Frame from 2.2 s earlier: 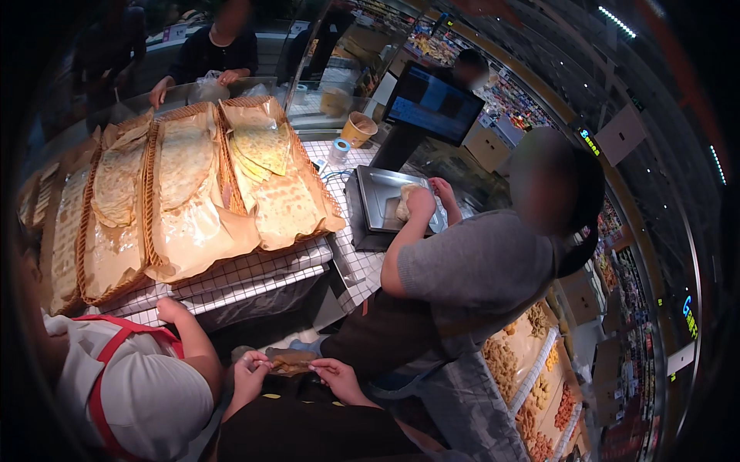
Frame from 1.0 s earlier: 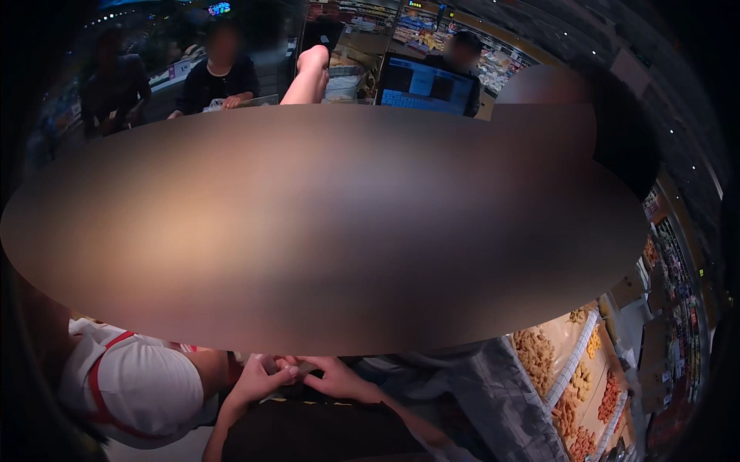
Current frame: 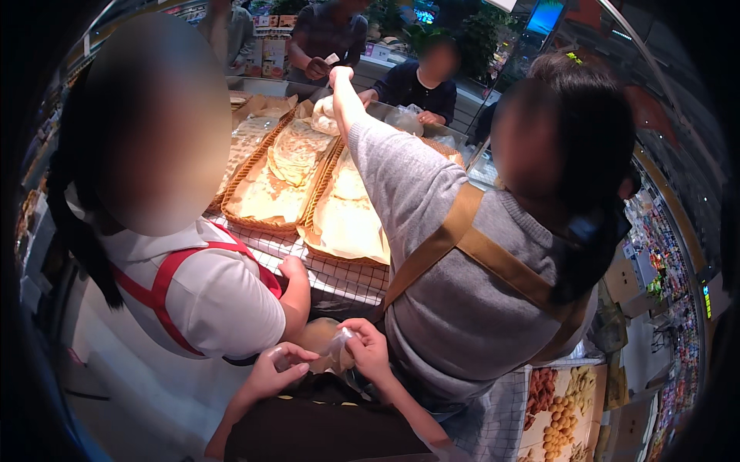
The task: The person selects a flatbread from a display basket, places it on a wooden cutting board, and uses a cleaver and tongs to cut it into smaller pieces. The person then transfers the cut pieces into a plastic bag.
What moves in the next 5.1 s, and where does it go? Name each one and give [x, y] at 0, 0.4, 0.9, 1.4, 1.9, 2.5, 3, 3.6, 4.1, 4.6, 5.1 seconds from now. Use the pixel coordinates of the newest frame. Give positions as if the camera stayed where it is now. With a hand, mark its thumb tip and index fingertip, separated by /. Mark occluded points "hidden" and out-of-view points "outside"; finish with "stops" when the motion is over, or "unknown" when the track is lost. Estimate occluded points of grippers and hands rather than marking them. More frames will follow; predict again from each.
clear plastic bag of golden bread: [319, 343] [319, 335] [326, 317] [334, 295] [409, 239] [545, 259] [544, 276] [547, 220] stops
clear plastic bag with a pale cup: hidden hidden hidden [289, 317] [262, 286] [309, 285] [355, 255] [374, 203] [453, 194] [481, 221] [482, 239]
left hand: [308, 368]/[308, 361] [315, 369]/[307, 369] [323, 349]/[325, 348] [290, 330]/[290, 332] [259, 287]/[258, 289] [293, 270]/[285, 280] [341, 238]/[329, 247] [437, 210]/[441, 213] [391, 185]/[405, 186] [349, 213]/[353, 211] [327, 233]/[328, 230]
right hand: [343, 335]/[337, 328] [358, 313]/[352, 307] [358, 311]/[357, 302] [382, 285]/[382, 296] [515, 203]/[507, 205] [595, 220]/[590, 223] [593, 261]/[596, 262] [395, 237]/[381, 203] [536, 174]/[524, 181] [534, 199]/[535, 192] [520, 215]/[522, 210]

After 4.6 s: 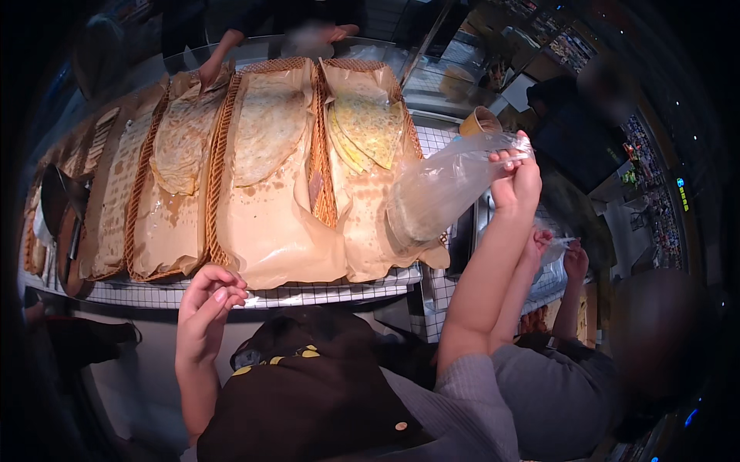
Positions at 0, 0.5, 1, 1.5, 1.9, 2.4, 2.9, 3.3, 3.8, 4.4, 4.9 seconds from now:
clear plastic bag with a pale cup: [435, 196] [442, 213] [458, 209] [413, 213] [434, 218] [466, 227] [502, 238] stops
metal tongs with black grips: hidden hidden hidden [54, 264] [54, 264] [54, 264] [54, 264] [54, 259] [53, 233] [178, 217] [172, 229]
left hand: [224, 291]/[229, 277] [216, 318]/[217, 306] [154, 315]/[158, 305] [94, 404]/[84, 388] unknown
right hand: [515, 145]/[515, 134] [491, 161]/[493, 154] [542, 150]/[540, 143] [480, 166]/[488, 162] [388, 150]/[416, 150] [103, 198]/[106, 179] [76, 261]/[76, 261] [54, 276]/[55, 275] [55, 257]/[60, 251] [171, 241]/[201, 251] [173, 240]/[182, 254]

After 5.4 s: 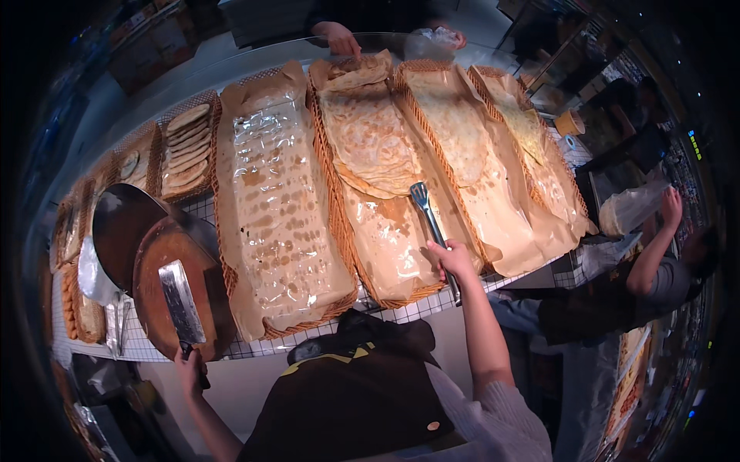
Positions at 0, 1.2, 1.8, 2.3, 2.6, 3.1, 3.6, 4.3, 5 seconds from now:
metal tongs with black grips: [436, 237] [456, 224] [418, 192] [432, 154] [444, 128] [459, 135] [483, 181] [289, 288] [254, 255]
cleaver with dark handle: [182, 306] [376, 200] [359, 202] [367, 197] [354, 150] [333, 134] [324, 129] [191, 398] [194, 361]
large folded browned flatbread: [371, 143] [371, 143] [371, 143] [361, 118] [369, 106] [380, 112] [383, 113] [192, 330] [162, 305]
left hand: [196, 348]/[194, 348] [370, 221]/[366, 226] [328, 235]/[320, 235] [342, 221]/[333, 226] [349, 165]/[341, 170] [342, 139]/[337, 142] [334, 139]/[332, 135] [213, 402]/[203, 391] [212, 391]/[209, 387]
right hand: [429, 243]/[439, 254] [454, 235]/[458, 246] [416, 179]/[410, 208] [426, 143]/[433, 159] [444, 119]/[450, 136] [470, 135]/[475, 149] [502, 201]/[508, 213] [316, 293]/[341, 285] [260, 269]/[284, 250]

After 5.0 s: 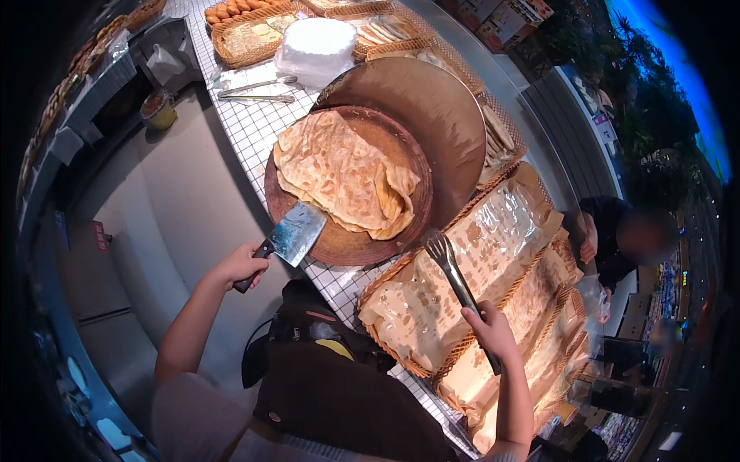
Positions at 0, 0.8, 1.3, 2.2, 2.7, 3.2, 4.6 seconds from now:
metal tongs with black grips: [460, 292] [410, 225] [382, 223] [362, 219] [319, 135] [332, 157] [299, 155]
cleaver with dark handle: [295, 234] [266, 255] [251, 168] [266, 107] [344, 156] [375, 168] [397, 154]
left hand: [266, 265]/[267, 257] [225, 283]/[229, 274] [209, 205]/[214, 197] [216, 131]/[221, 124] [283, 176]/[299, 156] [310, 203]/[324, 170] [269, 167]/[254, 177]
right hand: [463, 311]/[473, 317] [406, 246]/[433, 236] [371, 235]/[382, 232] [334, 227]/[365, 236] [294, 158]/[293, 160] [367, 191]/[342, 199] [384, 174]/[371, 182]

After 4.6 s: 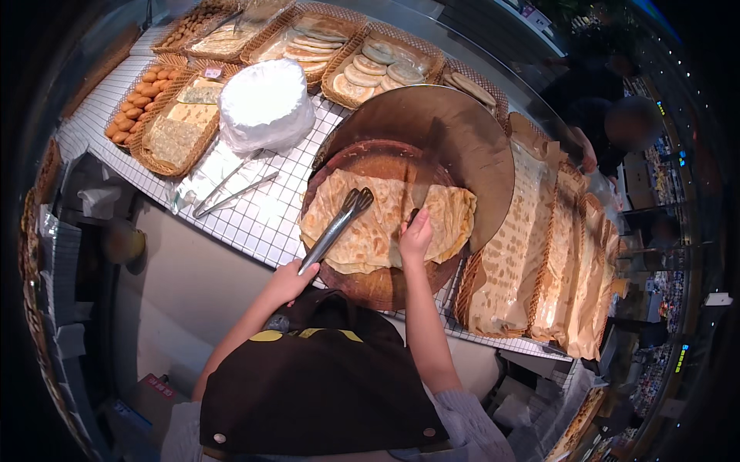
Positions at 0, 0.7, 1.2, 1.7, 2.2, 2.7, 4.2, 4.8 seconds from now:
metal tongs with black grips: [333, 233] [334, 229] [339, 227] [336, 224] [336, 224] [375, 225] [479, 272] [581, 246]
cleaver with dark handle: [423, 182] [421, 217] [406, 256] [420, 249] [422, 238] [436, 302] [461, 319] [553, 251]
wedge-shaped piece of flatbread: hidden hidden hidden [444, 221] [445, 221] [448, 227] [496, 269] [596, 248]
left hand: [318, 266]/[303, 278] [319, 261]/[305, 273] [320, 259]/[305, 270] [318, 258]/[304, 267] [316, 258]/[300, 267] [349, 260]/[331, 252] [417, 289]/[434, 251] [561, 251]/[564, 233]
right hand: [427, 212]/[411, 217] [424, 263]/[410, 278] [418, 280]/[411, 296] [431, 271]/[426, 286] [431, 264]/[428, 279] [445, 330]/[423, 346] [467, 349]/[453, 347] [545, 265]/[538, 263]

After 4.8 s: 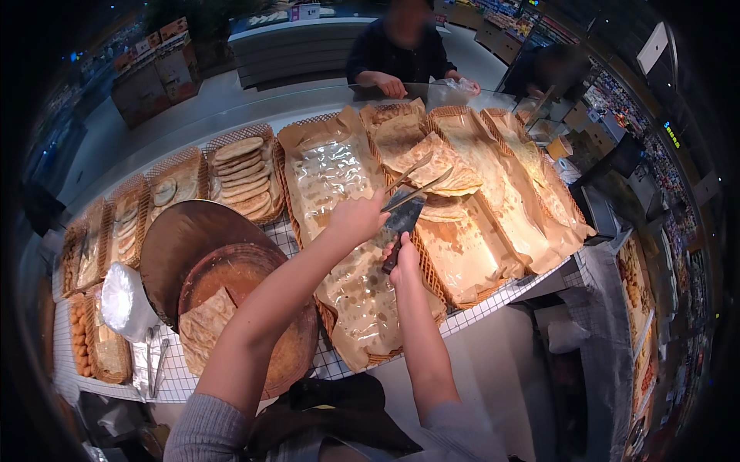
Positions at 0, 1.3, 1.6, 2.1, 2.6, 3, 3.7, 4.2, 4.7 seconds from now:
metal tongs with black grips: [407, 189] [213, 357] [199, 345] [192, 329] [206, 331] [197, 343] [204, 353] [208, 350] [218, 352]
cleaver with dark handle: [404, 214] [258, 365] [248, 351] [246, 334] [277, 368] [232, 366] [246, 288] [240, 282] [266, 310]
large folded browned flatbread: [207, 326] [210, 341] [207, 333] [191, 306] [239, 314] [232, 322] stops
wedge-shaped piece of flatbread: [437, 167] [411, 182] stops
left hand: [384, 220]/[373, 198] [211, 391]/[201, 384] [203, 387]/[192, 378] [196, 375]/[180, 367] [206, 363]/[193, 360] [195, 376]/[183, 372] [202, 389]/[192, 383] [205, 386]/[196, 385] [210, 387]/[202, 385]
right hand: [408, 234]/[398, 240] [272, 368]/[270, 374] [260, 359]/[263, 362] [264, 343]/[262, 347] [304, 376]/[306, 383] [252, 374]/[257, 381] [267, 317]/[278, 311] [258, 309]/[267, 303] [285, 342]/[296, 335]

